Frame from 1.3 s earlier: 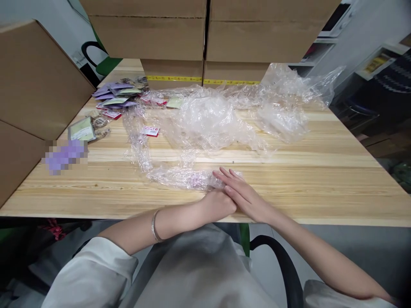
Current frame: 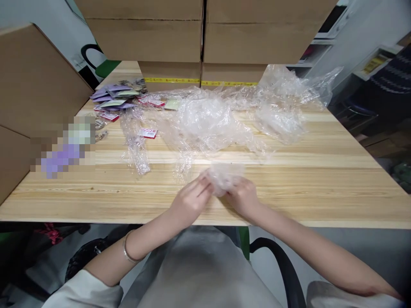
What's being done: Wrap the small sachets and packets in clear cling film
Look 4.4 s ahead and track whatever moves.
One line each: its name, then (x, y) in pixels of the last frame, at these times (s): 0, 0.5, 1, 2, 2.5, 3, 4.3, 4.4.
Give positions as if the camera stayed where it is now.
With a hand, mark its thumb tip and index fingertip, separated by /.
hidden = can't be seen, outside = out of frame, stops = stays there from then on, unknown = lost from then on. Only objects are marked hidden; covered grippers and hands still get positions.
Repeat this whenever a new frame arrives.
small film-wrapped bundle of trinkets: (222, 178) (223, 183) (220, 182) (308, 111) (279, 76) stops
clear cling film sheet: hidden hidden hidden hidden hidden (250, 96) (208, 190) (210, 195)
left hand: (208, 193)/(218, 188) (227, 203)/(227, 188) (218, 200)/(227, 180) (205, 168)/(212, 158) (193, 159)/(198, 155) (202, 163)/(207, 166) (172, 160)/(181, 164) (173, 159)/(185, 162)
right hand: (217, 186)/(214, 188) (234, 205)/(236, 176) (218, 207)/(219, 180) (311, 106)/(314, 110) (275, 70)/(273, 75) (266, 81)/(261, 91) (230, 130)/(218, 148) (226, 144)/(211, 170)

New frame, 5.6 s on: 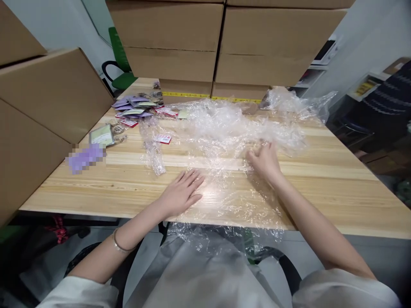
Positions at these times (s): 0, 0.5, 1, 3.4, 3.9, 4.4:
purple patterned sachet: (86, 158) (86, 158) (90, 161) (134, 211) stops
green and silver sachet: (101, 136) (101, 136) (106, 137) (143, 173) stops
crumpled strip of cling film: (153, 150) (128, 151) (193, 197) stops
pile of purple and green sachets: (135, 106) (135, 106) (135, 106) (140, 140) (134, 148) hidden
purple patterned sachet: hidden hidden hidden (149, 132) (150, 141) (150, 141)
left hand: (201, 196)/(204, 179) (110, 149)/(113, 152) (119, 145)/(110, 141) (164, 119)/(165, 121) (120, 115)/(117, 113) unknown
right hand: (249, 150)/(253, 142) (213, 185)/(211, 162) stops

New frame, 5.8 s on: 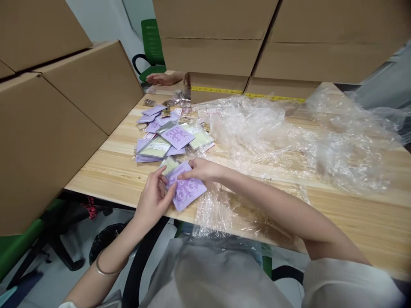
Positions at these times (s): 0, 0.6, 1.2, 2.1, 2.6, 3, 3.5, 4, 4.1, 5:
clear cling film sheet: (250, 201) (250, 201) (250, 201) (249, 205) (258, 211) (261, 213) (255, 195) (252, 195) (252, 197) (252, 200)
purple patterned sachet: (186, 186) (290, 200) (258, 201) (262, 203) (262, 203) (262, 203) (262, 203) (262, 203) (262, 203) (258, 208)
green and silver sachet: (170, 168) (259, 202) (249, 205) (250, 204) (250, 204) (250, 204) (250, 204) (250, 204) (250, 204) (244, 203)
crumpled strip of cling film: (212, 201) (205, 180) (182, 183) (190, 182) stops
left hand: (174, 186)/(167, 170) (212, 219)/(234, 215) (178, 213)/(179, 219) (196, 222)/(227, 219) (217, 227)/(227, 216) (223, 209)/(223, 212) (214, 184)/(205, 186) (208, 208)/(225, 188) (206, 208)/(219, 191) (210, 197)/(218, 189)

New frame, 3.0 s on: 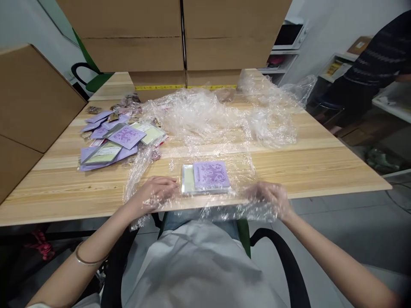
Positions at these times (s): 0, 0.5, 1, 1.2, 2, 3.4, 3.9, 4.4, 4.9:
clear cling film sheet: (211, 185) (208, 173) (205, 173) (204, 174) (203, 176) (204, 169) (203, 172) (204, 170) (215, 169)
purple patterned sachet: (211, 175) (211, 175) (211, 175) (211, 175) (207, 180) (208, 169) (205, 172) (202, 169) (212, 170)
green and silver sachet: (200, 180) (200, 180) (200, 180) (200, 180) (195, 180) (197, 171) (195, 172) (193, 171) (202, 171)
left hand: (174, 190)/(179, 194) (167, 172)/(161, 177) (166, 196)/(179, 173) (164, 196)/(174, 178) (162, 183)/(170, 175) (161, 170)/(165, 176) (165, 170)/(167, 170) (170, 171)/(165, 173) (205, 191)/(209, 172)
right hand: (255, 182)/(248, 194) (250, 164)/(256, 166) (247, 193)/(229, 173) (247, 200)/(234, 177) (249, 185)/(235, 182) (243, 166)/(241, 170) (238, 161)/(238, 160) (194, 197)/(185, 182) (237, 155)/(237, 146)

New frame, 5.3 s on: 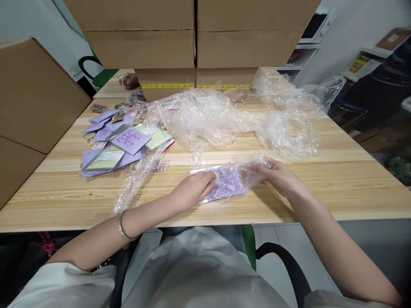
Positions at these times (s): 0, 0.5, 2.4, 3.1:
clear cling film sheet: (228, 181) (216, 181) (302, 75) (259, 93)
green and silver sachet: (214, 184) (213, 184) (301, 73) hidden
left hand: (216, 184)/(215, 183) (215, 182)/(218, 186) (199, 154)/(206, 160) (201, 154)/(208, 164)
right hand: (248, 165)/(250, 164) (218, 196)/(211, 175) (310, 79)/(307, 74) (249, 96)/(252, 91)

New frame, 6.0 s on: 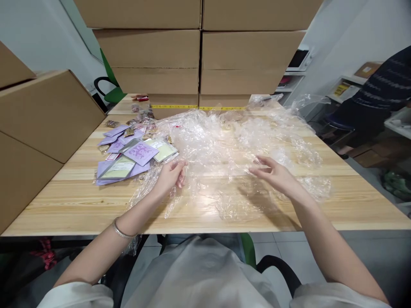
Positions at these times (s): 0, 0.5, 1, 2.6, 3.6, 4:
clear cling film sheet: (218, 187) (211, 202) (210, 204) (211, 195) (208, 199) (195, 201)
purple patterned sachet: (141, 153) (141, 153) (146, 151) (225, 187) (223, 200) (217, 200)
green and silver sachet: (163, 151) (163, 151) (163, 151) (234, 185) (229, 190) (223, 192)
left hand: (188, 160)/(188, 166) (183, 181)/(179, 181) (154, 156)/(144, 148) (226, 205)/(232, 196) (224, 218)/(229, 208) (180, 189)/(171, 186)
right hand: (253, 164)/(253, 158) (240, 175)/(242, 156) unknown

